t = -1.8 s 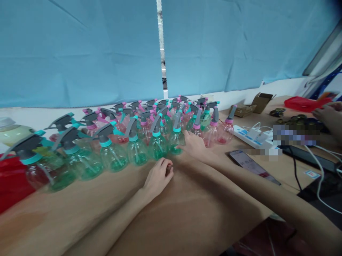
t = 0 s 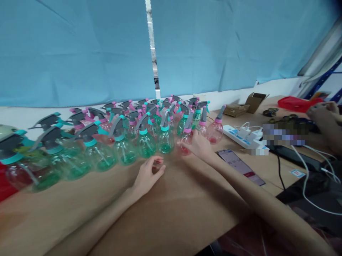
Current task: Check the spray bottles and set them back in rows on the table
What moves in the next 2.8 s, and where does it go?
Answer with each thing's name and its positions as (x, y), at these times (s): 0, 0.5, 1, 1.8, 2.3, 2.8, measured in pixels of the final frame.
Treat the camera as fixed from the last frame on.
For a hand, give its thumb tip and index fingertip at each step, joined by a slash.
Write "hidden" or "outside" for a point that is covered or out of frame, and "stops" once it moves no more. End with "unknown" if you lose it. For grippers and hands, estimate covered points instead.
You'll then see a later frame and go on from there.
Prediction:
pink spray bottle with grey trigger head: (186, 136) (163, 164) (137, 175) (129, 173) stops
left hand: (162, 167)/(162, 162) (171, 165)/(165, 142) (143, 162)/(147, 152) (138, 163)/(142, 154) (137, 163)/(138, 158) (137, 162)/(137, 161)
right hand: (180, 142)/(191, 136) (153, 187)/(165, 169) (129, 206)/(141, 167) (155, 177)/(154, 170) stops

